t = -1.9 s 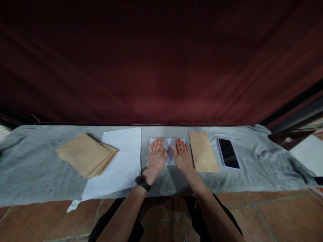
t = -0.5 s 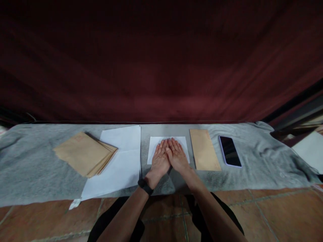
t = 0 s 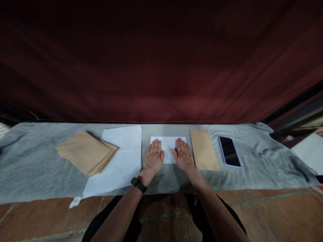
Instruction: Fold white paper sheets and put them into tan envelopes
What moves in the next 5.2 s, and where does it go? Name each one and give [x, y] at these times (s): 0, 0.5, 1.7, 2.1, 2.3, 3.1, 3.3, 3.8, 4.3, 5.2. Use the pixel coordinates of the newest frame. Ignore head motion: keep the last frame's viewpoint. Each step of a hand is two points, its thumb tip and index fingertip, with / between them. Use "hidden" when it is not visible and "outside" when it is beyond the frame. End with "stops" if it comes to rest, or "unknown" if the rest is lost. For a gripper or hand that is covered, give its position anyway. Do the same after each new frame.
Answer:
folded white paper sheet: [169, 150] [169, 150] [168, 148] [170, 139] [162, 127] [169, 151] stops
left hand: [161, 152]/[160, 142] [158, 153]/[155, 143] [174, 165]/[173, 154] [167, 153]/[170, 149] [158, 145]/[159, 149] [165, 162]/[169, 168] [170, 166]/[174, 171] [169, 175]/[169, 160] [163, 171]/[158, 156] [165, 171]/[162, 156]
right hand: [173, 151]/[177, 141] [177, 150]/[182, 141] [182, 143]/[183, 146] [192, 133]/[184, 134] [185, 137]/[180, 139] [182, 155]/[183, 155] [183, 155]/[185, 156] [169, 172]/[170, 157] [172, 172]/[178, 156] [174, 169]/[178, 155]

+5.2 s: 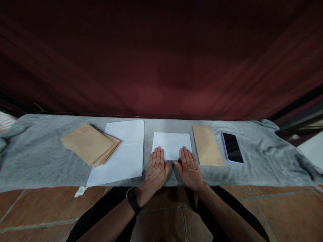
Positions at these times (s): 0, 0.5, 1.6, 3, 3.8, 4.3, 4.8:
left hand: [167, 165]/[164, 150] [170, 157]/[172, 145] [171, 147]/[173, 137] [169, 149]/[170, 139] [160, 148]/[157, 137] stops
right hand: [176, 163]/[180, 150] [174, 156]/[175, 145] [173, 144]/[174, 137] [170, 146]/[172, 138] [177, 147]/[183, 137] [183, 149]/[190, 140] [185, 150]/[190, 147]

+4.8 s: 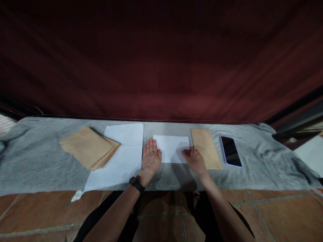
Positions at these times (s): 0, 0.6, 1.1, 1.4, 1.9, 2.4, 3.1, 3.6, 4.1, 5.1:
folded white paper sheet: [171, 149] [172, 145] [167, 151] [167, 155] [167, 155] [168, 153] [169, 149] stops
left hand: [158, 151]/[154, 141] [158, 148]/[154, 139] [149, 139]/[155, 135] [173, 162]/[178, 156] [163, 158]/[166, 149] [159, 171]/[164, 163] [158, 150]/[157, 155] [157, 147]/[155, 148] [157, 145]/[155, 146] [157, 145]/[154, 144]
right hand: [184, 153]/[188, 151] [184, 146]/[183, 145] [176, 167]/[167, 165] [174, 175]/[168, 174] [182, 174]/[172, 167] [182, 168]/[179, 169] [182, 152]/[181, 154] [181, 149]/[182, 149] [180, 146]/[184, 145] [168, 153]/[169, 144]

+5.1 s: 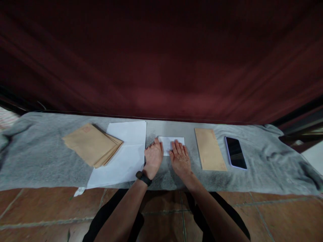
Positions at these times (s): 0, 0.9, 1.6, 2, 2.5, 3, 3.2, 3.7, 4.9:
folded white paper sheet: [171, 146] [171, 146] [171, 146] [171, 146] [171, 146] [171, 146] [171, 145] [171, 146] [175, 137]
left hand: [160, 144]/[157, 143] [174, 164]/[171, 149] [168, 162]/[165, 149] [173, 162]/[175, 150] [174, 161]/[168, 147] [170, 154]/[168, 142] [176, 153]/[177, 142] [169, 149]/[168, 139] [172, 144]/[173, 141]
right hand: [171, 152]/[173, 143] [176, 153]/[177, 143] [173, 159]/[172, 148] [174, 164]/[172, 152] [179, 161]/[180, 148] [181, 152]/[181, 144] [174, 148]/[173, 140] [176, 148]/[179, 139] [170, 156]/[167, 148]

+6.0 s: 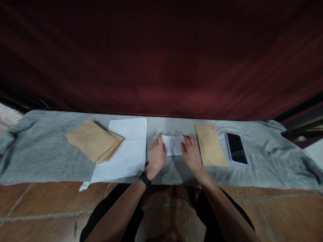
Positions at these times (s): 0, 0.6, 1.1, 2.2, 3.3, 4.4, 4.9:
left hand: [163, 145]/[160, 135] [179, 160]/[175, 145] [174, 165]/[165, 147] [171, 151]/[172, 140] [168, 149]/[164, 138] [166, 150]/[162, 140] [163, 152]/[161, 141]
right hand: [183, 144]/[182, 136] [170, 164]/[168, 152] [178, 161]/[180, 147] [173, 150]/[174, 141] [177, 147]/[179, 137] [179, 151]/[181, 141] [182, 150]/[184, 140]

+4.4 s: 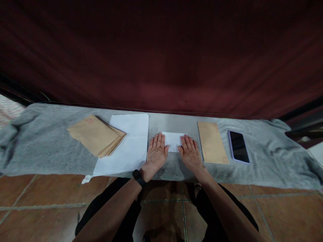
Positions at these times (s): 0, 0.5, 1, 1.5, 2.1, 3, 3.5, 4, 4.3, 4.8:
left hand: [167, 147]/[163, 136] [165, 148]/[162, 137] [166, 151]/[165, 139] [172, 164]/[174, 149] [170, 161]/[164, 146] [171, 153]/[171, 141] [167, 149]/[164, 138] [174, 149]/[175, 138] [172, 145]/[172, 135] [166, 143]/[162, 133]
right hand: [180, 148]/[182, 138] [184, 147]/[185, 137] [185, 147]/[186, 137] [172, 162]/[174, 148] [180, 160]/[184, 146] [175, 153]/[177, 142] [179, 151]/[183, 140] [175, 147]/[177, 138] [175, 145]/[176, 137] [181, 145]/[184, 135]

